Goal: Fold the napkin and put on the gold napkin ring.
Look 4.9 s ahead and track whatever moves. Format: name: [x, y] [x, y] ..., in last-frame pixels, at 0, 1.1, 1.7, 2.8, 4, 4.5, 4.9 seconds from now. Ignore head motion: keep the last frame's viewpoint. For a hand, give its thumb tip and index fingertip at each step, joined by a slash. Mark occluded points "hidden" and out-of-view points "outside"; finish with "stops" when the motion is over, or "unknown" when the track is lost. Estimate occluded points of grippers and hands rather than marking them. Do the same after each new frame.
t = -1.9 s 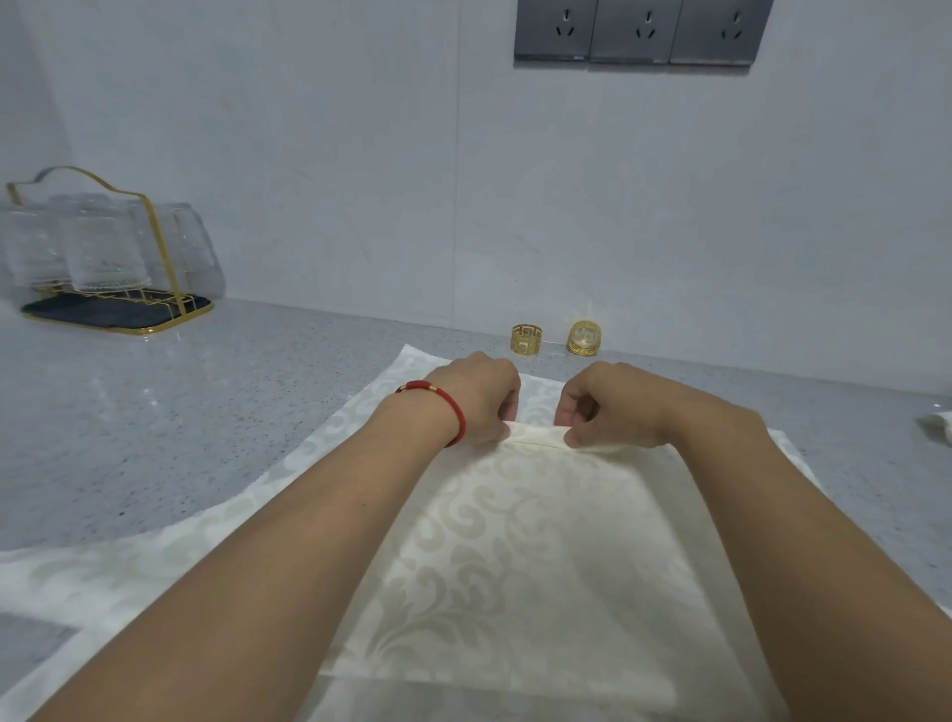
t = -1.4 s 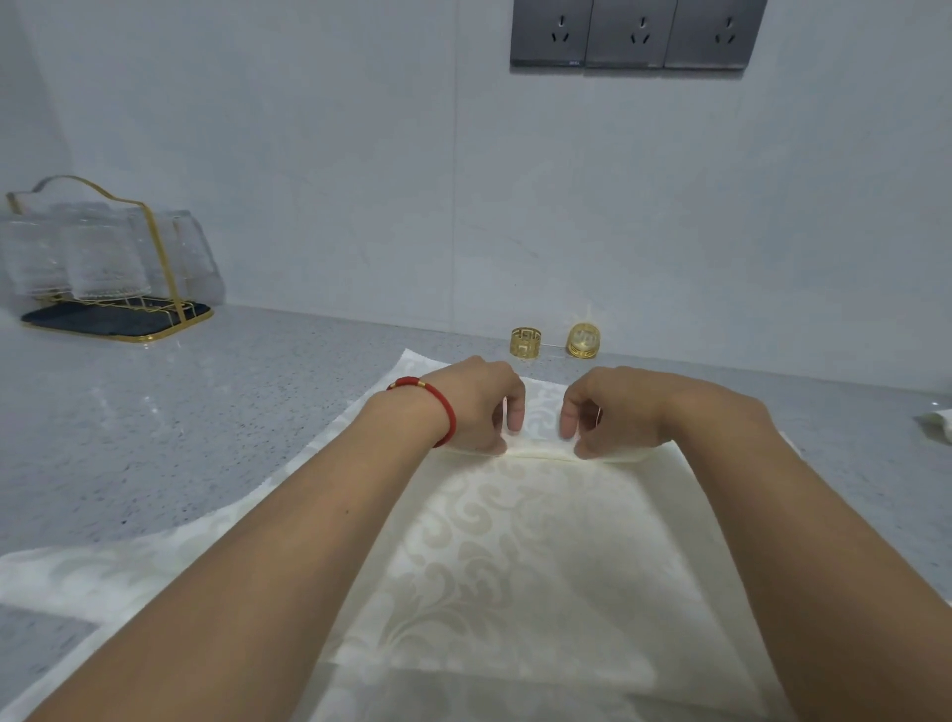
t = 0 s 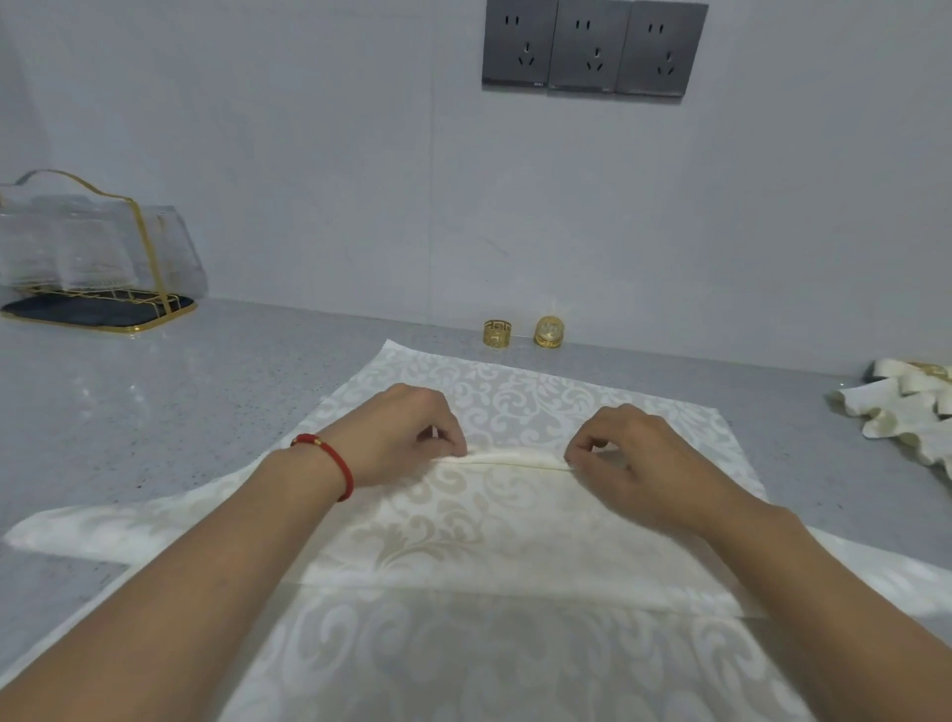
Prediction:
cream patterned napkin: [509, 521] [511, 500] [511, 508] [519, 516] [522, 556] [465, 551] [459, 549]
left hand: [444, 442]/[465, 452] [441, 447]/[442, 445] [429, 458]/[446, 470] [422, 477]/[435, 483] [437, 580]/[450, 562] [433, 549]/[435, 591] [449, 526]/[423, 545]
right hand: [579, 453]/[571, 462] [593, 457]/[591, 462] [599, 477]/[601, 479] [611, 499]/[594, 499] [677, 608]/[656, 605] [489, 521]/[506, 455] [472, 535]/[501, 457]

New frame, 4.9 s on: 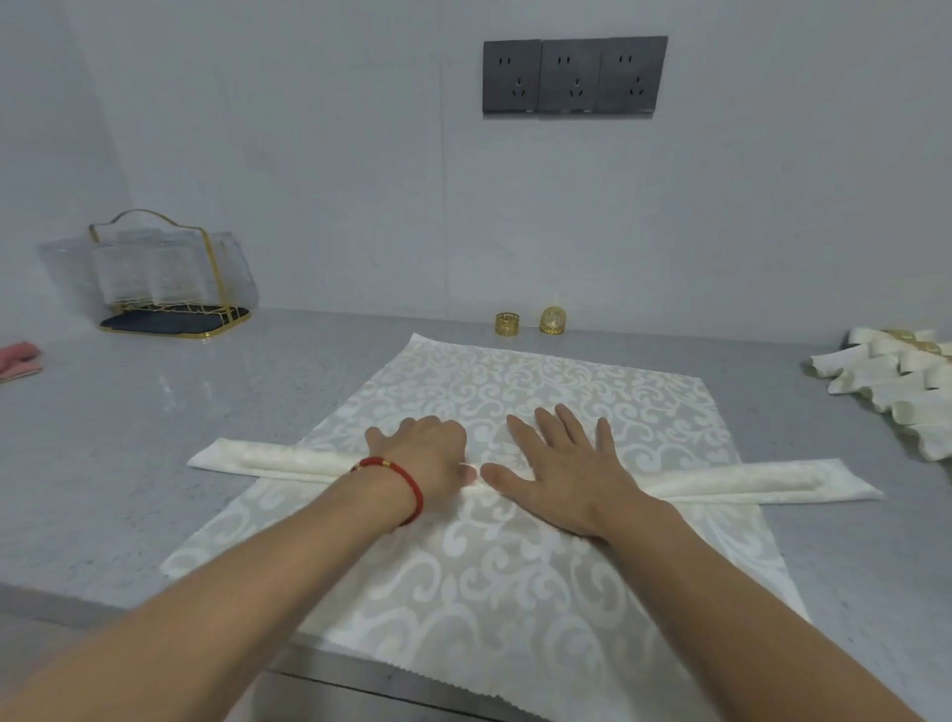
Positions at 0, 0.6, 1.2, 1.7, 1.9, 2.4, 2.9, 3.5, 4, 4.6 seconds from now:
cream patterned napkin: [479, 479] [473, 482] [556, 486] [558, 487] [564, 484] [542, 491] [540, 479] [555, 471] [535, 465] [540, 473]
left hand: [470, 462]/[452, 472] [470, 483]/[476, 473] [520, 477]/[494, 489] [530, 483]/[484, 483] [532, 487]/[485, 483] [529, 480]/[489, 480] [531, 457]/[523, 460] [542, 461]/[521, 454] [541, 449]/[529, 439] [555, 470]/[540, 449]
right hand: [488, 466]/[510, 415] [488, 468]/[519, 416] [599, 440]/[605, 458] [582, 464]/[594, 439] [556, 453]/[582, 464] [554, 475]/[592, 466] [550, 466]/[588, 458] [568, 441]/[557, 409] [555, 467]/[551, 442] [555, 464]/[559, 455]

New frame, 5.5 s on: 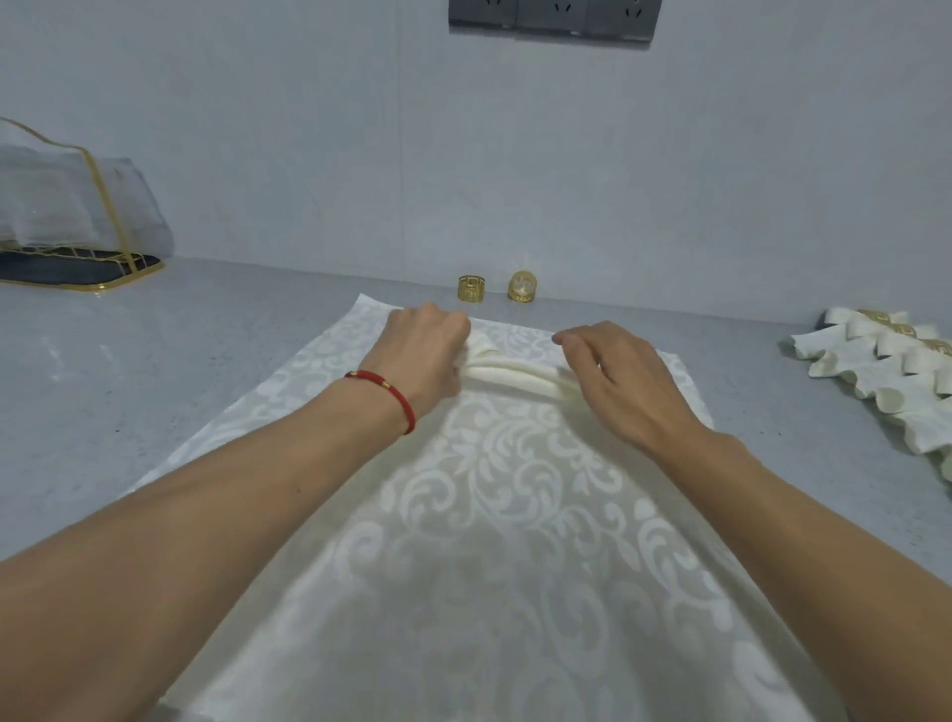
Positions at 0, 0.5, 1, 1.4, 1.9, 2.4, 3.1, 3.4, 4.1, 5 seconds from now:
cream patterned napkin: [498, 368] [464, 348] [457, 348] [468, 330] [511, 338] [536, 367] [556, 355] [560, 357] [572, 380] [567, 374]
gold napkin ring: [522, 286] [519, 285] [574, 293] [643, 302] [651, 367] [603, 398] [593, 355] [600, 365] [612, 378] [528, 366]
left hand: [444, 360]/[446, 351] [414, 352]/[419, 349] [410, 353]/[414, 346] [400, 384]/[407, 348] [438, 367]/[438, 358] [469, 381]/[474, 376] [508, 369]/[511, 375] [513, 366]/[515, 378] [532, 388]/[548, 371] [549, 391]/[545, 356]
right hand: [577, 337]/[571, 365] [515, 300]/[518, 288] [516, 285]/[518, 281] [639, 309]/[649, 276] [642, 377]/[641, 351] [592, 432]/[603, 381] [591, 376]/[602, 377] [621, 365]/[599, 368] [606, 376]/[603, 391] [613, 375]/[597, 371]

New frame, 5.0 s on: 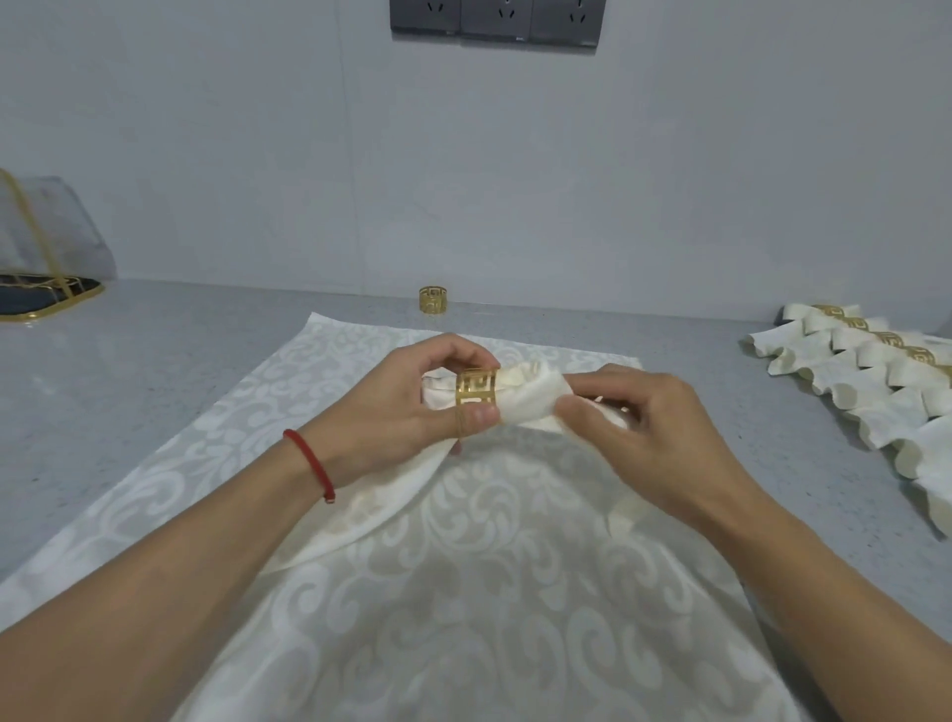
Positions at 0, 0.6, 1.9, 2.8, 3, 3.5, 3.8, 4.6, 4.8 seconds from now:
cream patterned napkin: [518, 395] [506, 408] [783, 482] outside outside outside outside stops
cream patterned napkin: [469, 506] [469, 506] [469, 506] [469, 506] [469, 506] [469, 506] [469, 506] [514, 496] [510, 489]
gold napkin ring: [476, 389] [528, 398] [760, 446] outside outside stops
left hand: [499, 414]/[495, 376] [495, 410]/[497, 379] [704, 448]/[694, 413] outside outside outside [854, 433]/[877, 423] [561, 575]/[600, 519] [540, 561]/[601, 502]
right hand: [564, 394]/[548, 389] [573, 386]/[595, 397] [776, 387]/[768, 417] outside outside outside outside [700, 537]/[715, 540] [698, 568]/[700, 543]

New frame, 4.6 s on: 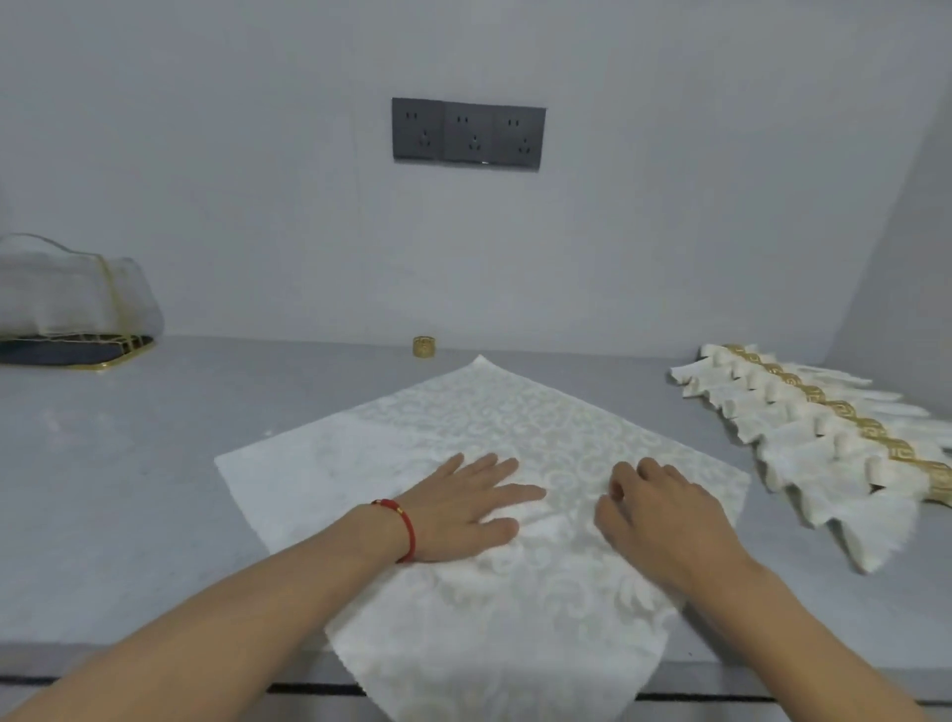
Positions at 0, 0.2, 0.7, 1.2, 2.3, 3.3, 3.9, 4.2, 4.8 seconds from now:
cream patterned napkin: [491, 499] [487, 493] [474, 503] [470, 531] [475, 500] [475, 521] [468, 523] stops
left hand: [514, 522]/[541, 487] [500, 511]/[540, 473] [375, 688]/[426, 607] [353, 600]/[399, 561] [471, 407]/[472, 408] [469, 425]/[473, 407] [465, 419]/[464, 418] [441, 384]/[452, 382] [444, 392]/[458, 396]
right hand: [607, 494]/[621, 500] [599, 508]/[608, 500] [570, 690]/[506, 609] [572, 549]/[590, 605] [483, 414]/[492, 428] [476, 394]/[478, 387] [465, 388]/[465, 394] [479, 404]/[480, 410] [483, 396]/[475, 399]

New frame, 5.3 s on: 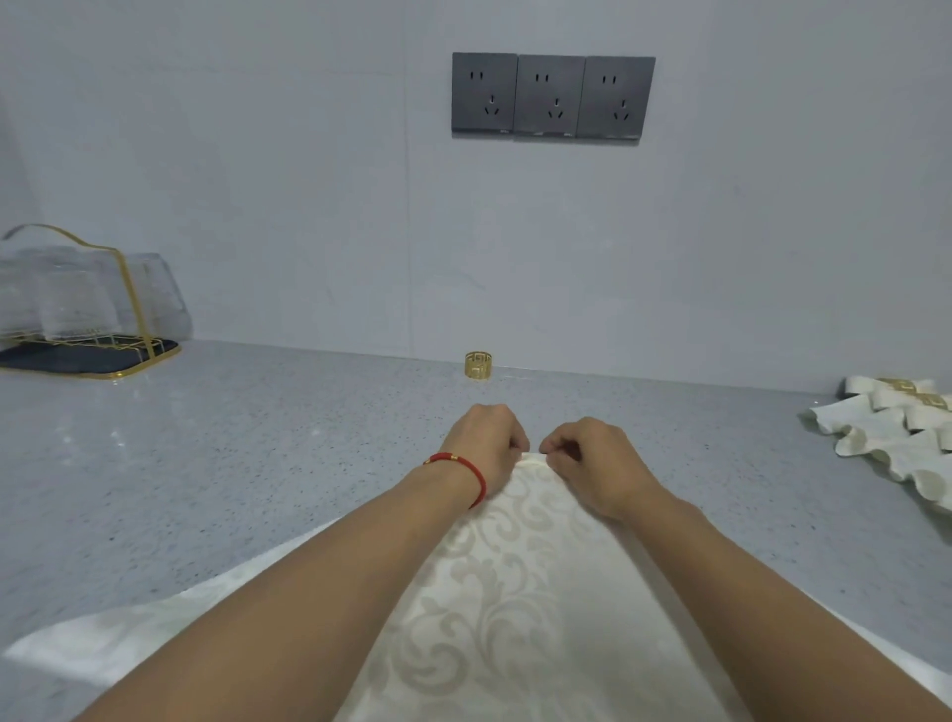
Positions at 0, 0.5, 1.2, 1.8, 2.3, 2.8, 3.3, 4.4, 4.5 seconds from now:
cream patterned napkin: [521, 595] [526, 602] [533, 607] [535, 603] [541, 604] [545, 578] [552, 578] [537, 574] [538, 573]
left hand: [495, 446]/[499, 458] [506, 458]/[522, 467] [505, 474]/[510, 487] [491, 469]/[513, 470] [492, 484]/[499, 495] [482, 477]/[508, 483] [491, 476]/[497, 479] [468, 505]/[488, 502] [466, 502]/[477, 499]
right hand: [557, 451]/[542, 456] [569, 467]/[548, 466] [588, 485]/[570, 489] [592, 482]/[574, 477] [603, 504]/[588, 516] [613, 495]/[588, 493] [617, 492]/[603, 493] [610, 513]/[599, 506] [609, 512]/[598, 510]

